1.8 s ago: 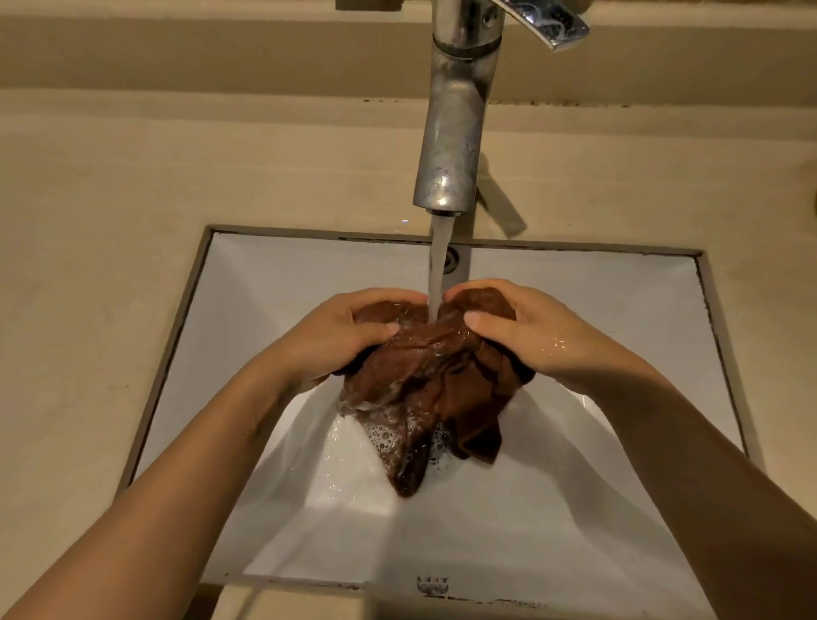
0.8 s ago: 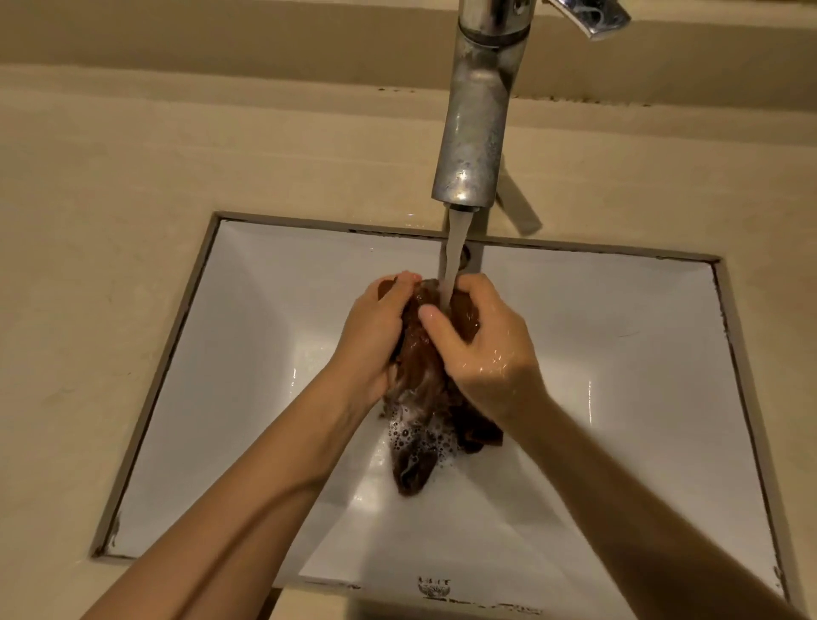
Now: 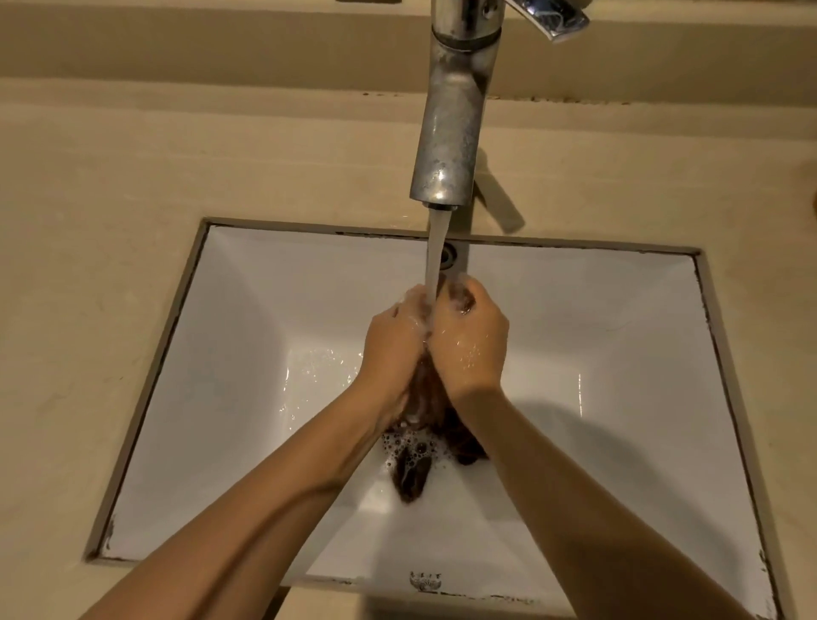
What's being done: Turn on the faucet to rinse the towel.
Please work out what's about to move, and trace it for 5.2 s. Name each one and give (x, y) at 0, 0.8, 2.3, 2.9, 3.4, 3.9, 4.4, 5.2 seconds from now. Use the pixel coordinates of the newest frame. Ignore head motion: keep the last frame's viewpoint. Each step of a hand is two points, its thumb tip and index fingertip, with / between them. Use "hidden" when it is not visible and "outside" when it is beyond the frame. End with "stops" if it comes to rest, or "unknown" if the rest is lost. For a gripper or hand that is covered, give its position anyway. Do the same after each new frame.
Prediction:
brown towel: (426, 394) (425, 418) (440, 385) (417, 348) (410, 376) (415, 361) (427, 331) (390, 370)
left hand: (434, 294)/(452, 311) (428, 307)/(450, 330) (433, 288)/(469, 309) (410, 273)/(455, 291) (416, 289)/(413, 308) (456, 295)/(457, 320) (417, 326)/(434, 315) (390, 256)/(428, 302)
right hand: (436, 278)/(429, 294) (445, 296)/(425, 317) (457, 259)/(446, 293) (413, 260)/(405, 258) (392, 291)/(392, 293) (438, 268)/(422, 290) (488, 241)/(467, 261) (397, 286)/(394, 311)

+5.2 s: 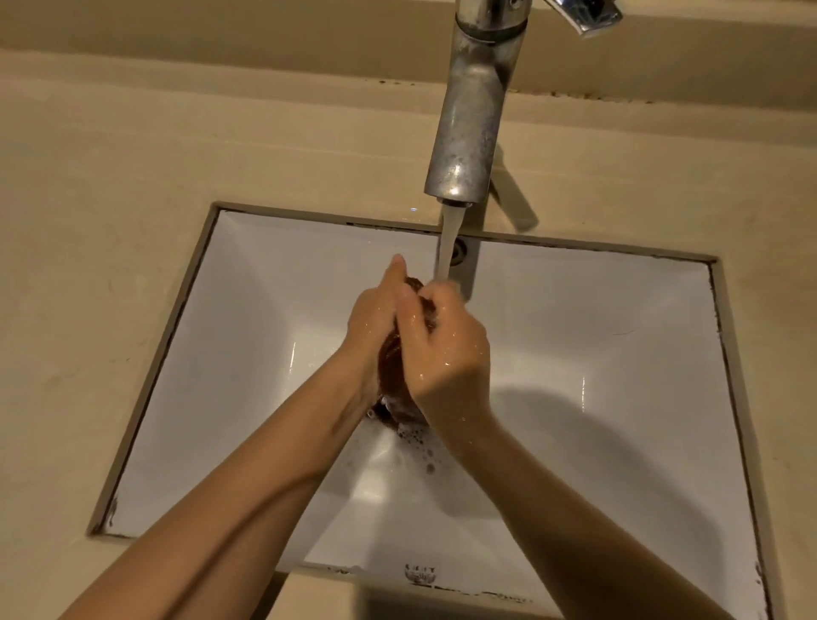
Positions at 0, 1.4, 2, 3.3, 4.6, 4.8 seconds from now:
brown towel: (394, 364) (413, 326) (438, 352) (429, 347) (444, 355) (433, 357)
left hand: (399, 250)/(436, 298) (414, 276)/(418, 260) (438, 252)/(473, 295) (335, 240)/(363, 252) (475, 275)/(478, 269) (446, 243)/(468, 242)
right hand: (406, 281)/(401, 306) (435, 345)/(434, 327) (471, 240)/(456, 276) (456, 343)/(461, 279) (458, 279)/(430, 271) (433, 298)/(400, 301)

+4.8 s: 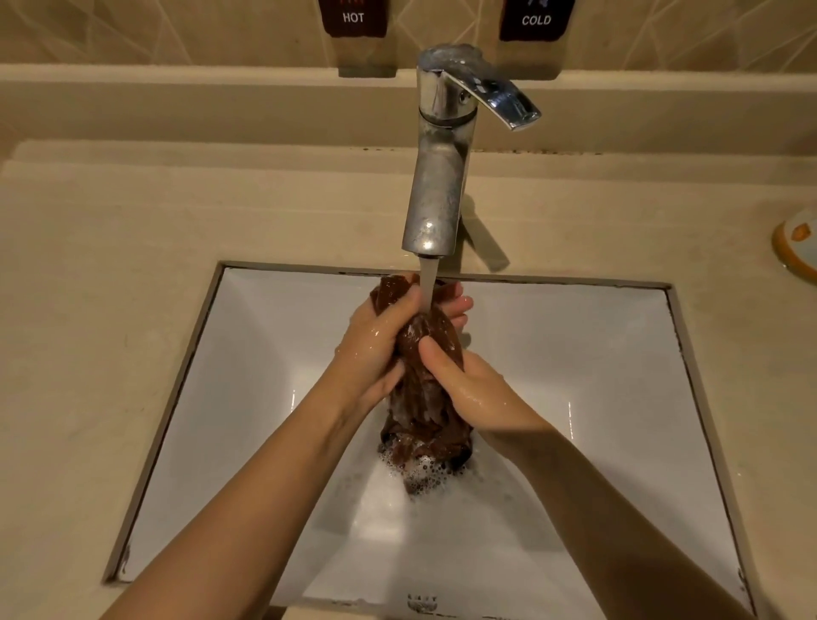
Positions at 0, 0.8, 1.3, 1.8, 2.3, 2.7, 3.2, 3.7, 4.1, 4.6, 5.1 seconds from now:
brown towel: (421, 390) (428, 417) (415, 354) (415, 375) (416, 349) (410, 364) (407, 369) (407, 341) (414, 384) (463, 333) (436, 360)
left hand: (427, 287)/(447, 285) (374, 255)/(377, 297) (358, 299)/(371, 281) (404, 293)/(441, 324) (406, 283)/(436, 301) (377, 303)/(404, 310) (423, 296)/(439, 320) (383, 266)/(426, 293) (399, 290)/(422, 328) (402, 266)/(437, 310) (407, 269)/(443, 289)
right hand: (417, 337)/(389, 341) (391, 381)/(391, 387) (443, 310)/(425, 298) (434, 284)/(419, 304) (443, 275)/(413, 311) (451, 389)/(449, 375) (407, 298)/(416, 308) (372, 328)/(388, 287) (417, 295)/(417, 299) (528, 263)/(507, 278) (438, 317)/(436, 290)

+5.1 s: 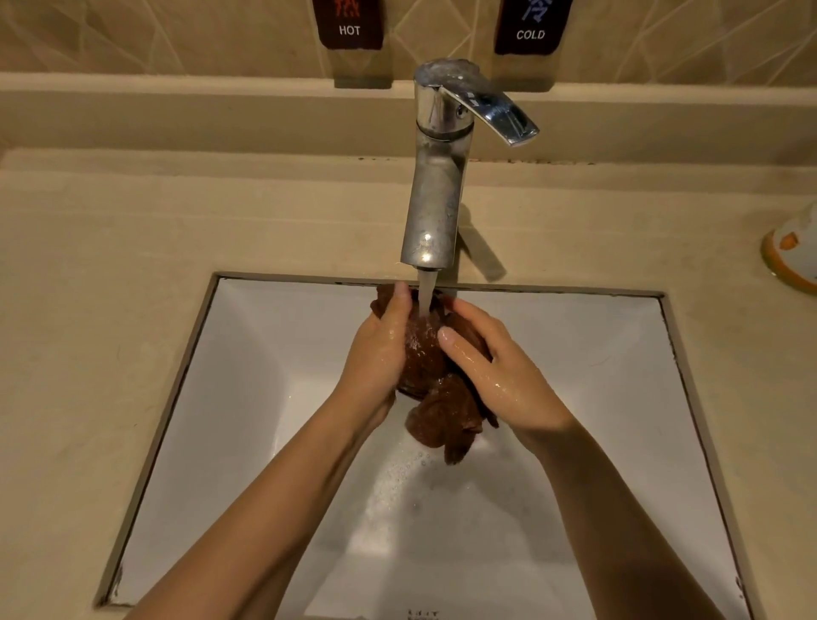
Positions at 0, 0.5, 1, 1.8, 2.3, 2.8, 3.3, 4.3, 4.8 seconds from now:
brown towel: (434, 371) (416, 356) (395, 373) (408, 367) (431, 389) (431, 388) (427, 383) (421, 382) (416, 377)
left hand: (404, 280)/(440, 299) (368, 266)/(391, 305) (382, 274)/(401, 321) (396, 281)/(423, 313) (407, 293)/(443, 344) (412, 304)/(438, 344) (398, 318)/(455, 332) (405, 315)/(399, 313) (452, 371)/(458, 374)
right hand: (436, 328)/(433, 300) (421, 323)/(436, 344) (396, 331)/(402, 358) (409, 319)/(410, 328) (443, 305)/(427, 329) (459, 304)/(431, 341) (453, 283)/(433, 264) (437, 308)/(427, 310) (435, 296)/(423, 294)

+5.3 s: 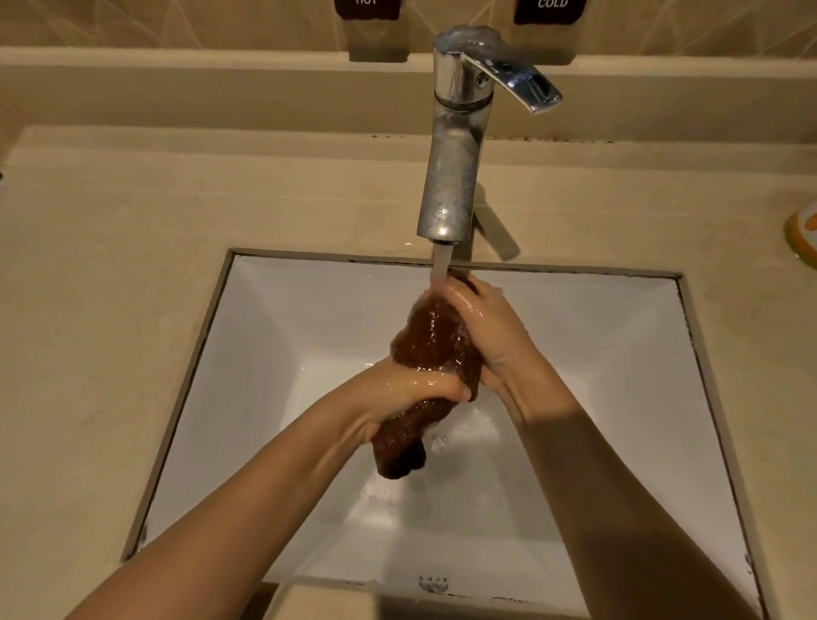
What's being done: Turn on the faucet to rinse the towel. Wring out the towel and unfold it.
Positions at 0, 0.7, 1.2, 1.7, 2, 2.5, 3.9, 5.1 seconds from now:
brown towel: (428, 360) (428, 353) (427, 327) (430, 332) (405, 328) (430, 346) (437, 345) (448, 394)
left hand: (470, 401)/(469, 389) (467, 375)/(458, 363) (364, 307)/(429, 313) (433, 297)/(424, 287) (385, 273)/(399, 276) (432, 305)/(429, 310) (417, 290)/(435, 311) (430, 328)/(467, 358)
right hand: (424, 279)/(419, 288) (454, 273)/(455, 301) (488, 234)/(465, 251) (473, 253)/(447, 251) (397, 302)/(413, 268) (456, 275)/(438, 290) (489, 253)/(476, 257) (425, 483)/(469, 296)

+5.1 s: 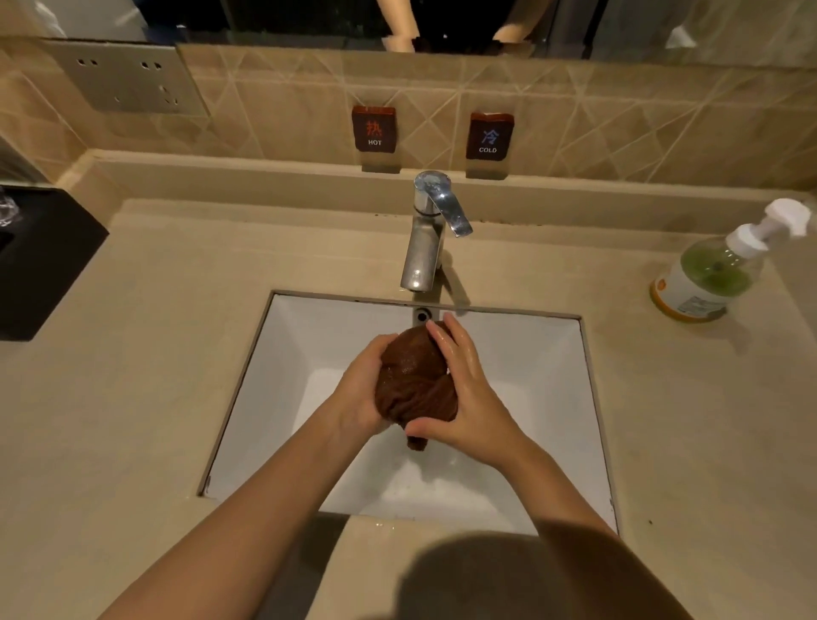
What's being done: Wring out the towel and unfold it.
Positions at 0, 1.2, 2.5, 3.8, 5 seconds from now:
brown towel: (415, 380) (435, 409) (442, 404) (424, 388) (455, 409)
left hand: (407, 344)/(428, 360) (418, 365)/(426, 351) (420, 363)/(421, 388) (400, 346)/(424, 375) (447, 363)/(454, 377)
right hand: (398, 423)/(426, 322) (451, 357)/(433, 384) (463, 342)/(461, 374) (425, 357)/(421, 346) (473, 348)/(452, 380)

